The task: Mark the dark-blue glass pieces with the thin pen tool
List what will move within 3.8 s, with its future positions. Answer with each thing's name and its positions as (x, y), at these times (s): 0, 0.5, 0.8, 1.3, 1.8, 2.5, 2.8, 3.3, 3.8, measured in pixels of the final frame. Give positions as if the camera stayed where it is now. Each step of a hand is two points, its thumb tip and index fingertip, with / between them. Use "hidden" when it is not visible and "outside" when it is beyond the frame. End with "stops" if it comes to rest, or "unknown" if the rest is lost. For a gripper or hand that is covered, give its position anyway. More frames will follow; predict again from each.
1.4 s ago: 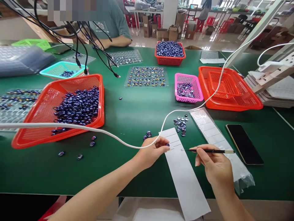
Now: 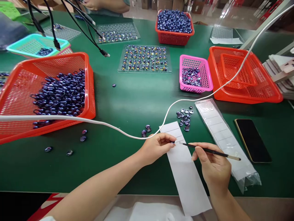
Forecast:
thin black tweezers with pale end: (211, 152) (206, 152) (204, 152) (201, 152) (201, 152) (199, 160) (197, 164) (200, 154) (200, 152)
left hand: (176, 146)/(176, 141) (174, 149)/(178, 138) stops
right hand: (197, 148)/(196, 145) (193, 150)/(191, 147) (190, 150)/(188, 147) (188, 149)/(186, 147) (188, 150)/(186, 147) (189, 158)/(183, 154) (190, 159)/(181, 157) (188, 153)/(185, 148) (187, 151)/(186, 149)

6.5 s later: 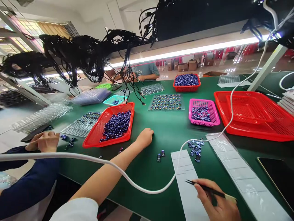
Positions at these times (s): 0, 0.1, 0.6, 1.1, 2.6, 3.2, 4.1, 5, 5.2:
thin black tweezers with pale end: (211, 190) (210, 188) (209, 180) (207, 171) (207, 170) (212, 174) (212, 178) (207, 184) (206, 184)
left hand: (153, 136)/(154, 135) (155, 144)/(159, 145) (169, 157)/(173, 157) (175, 176)/(181, 176) (175, 180)/(182, 178) (181, 172)/(184, 171) (182, 176)/(185, 172) (185, 180)/(179, 175) (184, 180)/(179, 175)
right hand: (198, 188)/(196, 183) (198, 188)/(196, 182) (197, 178)/(197, 175) (198, 169)/(200, 170) (198, 167)/(199, 169) (202, 170)/(204, 171) (203, 175)/(202, 175) (195, 180)/(193, 176) (194, 180)/(192, 176)

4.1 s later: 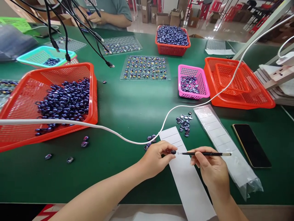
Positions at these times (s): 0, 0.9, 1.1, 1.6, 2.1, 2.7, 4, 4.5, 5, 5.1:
thin black tweezers with pale end: (206, 154) (203, 162) (202, 161) (202, 161) (200, 161) (199, 161) (207, 161) (209, 162) (211, 163) (213, 160)
left hand: (174, 156)/(177, 151) (176, 158)/(170, 155) (176, 158)/(170, 155) (175, 158)/(170, 155) (174, 157)/(171, 156) (173, 157)/(171, 156) (114, 145)/(119, 138) (122, 85)/(118, 81) unknown
right hand: (197, 152)/(195, 152) (189, 158)/(187, 155) (189, 158)/(187, 155) (188, 158)/(187, 155) (187, 159)/(185, 156) (187, 158)/(184, 155) (193, 160)/(192, 155) unknown

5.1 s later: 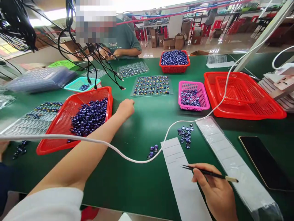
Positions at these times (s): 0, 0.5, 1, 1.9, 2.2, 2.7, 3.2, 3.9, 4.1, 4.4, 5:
thin black tweezers with pale end: (210, 173) (196, 159) (196, 160) (198, 158) (204, 159) (206, 167) (204, 173) (197, 173) (197, 173) (208, 171) (206, 174)
dark-blue oval glass piece: hidden hidden hidden hidden (163, 161) (170, 162) (174, 168) (176, 170) (176, 170) (174, 165) (175, 166)
left hand: (134, 108)/(134, 106) (162, 167)/(172, 163) (162, 168)/(173, 163) (162, 168)/(173, 163) (165, 163)/(169, 156) (174, 165)/(174, 161) (178, 176)/(178, 167) (179, 174)/(182, 170) (179, 176)/(182, 170) (178, 172)/(179, 164) (178, 173)/(180, 165)
right hand: (196, 171)/(193, 168) (187, 157)/(187, 157) (185, 159)/(186, 159) (190, 157)/(190, 157) (194, 158)/(194, 158) (197, 164)/(196, 163) (197, 173)/(195, 170) (191, 175)/(189, 171) (191, 174)/(189, 171) (196, 167)/(196, 166) (192, 170)/(192, 168)

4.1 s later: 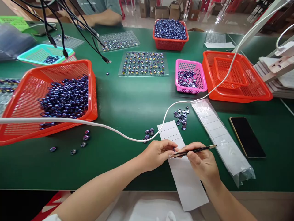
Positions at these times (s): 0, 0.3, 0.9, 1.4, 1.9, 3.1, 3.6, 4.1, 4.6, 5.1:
thin black tweezers with pale end: (195, 150) (204, 148) (202, 150) (202, 151) (202, 152) (200, 153) (200, 152) (205, 152) (203, 152) (201, 146)
dark-blue oval glass piece: (175, 149) (173, 145) (174, 147) (173, 146) (174, 147) (173, 147) (174, 148) (140, 139) (108, 130) (108, 130)
left hand: (176, 154)/(179, 149) (176, 151)/(177, 144) (176, 151)/(177, 145) (176, 151)/(177, 145) (175, 151)/(176, 145) (174, 150)/(176, 146) (174, 152)/(177, 148) (140, 139)/(145, 132) (138, 141)/(139, 133) (150, 145)/(152, 146)
right hand: (189, 152)/(187, 149) (193, 146)/(193, 145) (190, 148)/(189, 146) (189, 149)/(188, 147) (189, 149)/(188, 147) (187, 150)/(185, 149) (187, 149)/(186, 147) (192, 149)/(190, 147) (189, 150)/(189, 147) (189, 145)/(189, 144)

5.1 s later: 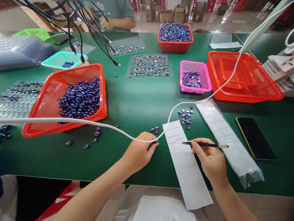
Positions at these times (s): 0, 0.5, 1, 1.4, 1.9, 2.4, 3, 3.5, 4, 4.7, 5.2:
thin black tweezers with pale end: (205, 144) (197, 138) (197, 139) (196, 138) (200, 137) (209, 146) (209, 149) (204, 151) stops
left hand: (155, 142)/(157, 143) (164, 144)/(172, 143) (166, 146)/(173, 142) (165, 146)/(173, 142) (165, 144)/(172, 143) (177, 147)/(178, 143) (179, 151)/(178, 144) stops
right hand: (193, 143)/(193, 142) (188, 137)/(188, 138) (187, 138)/(188, 139) (187, 138)/(187, 139) (191, 136)/(191, 137) (199, 145)/(198, 144) (196, 147)/(195, 145) (191, 149)/(190, 146) stops

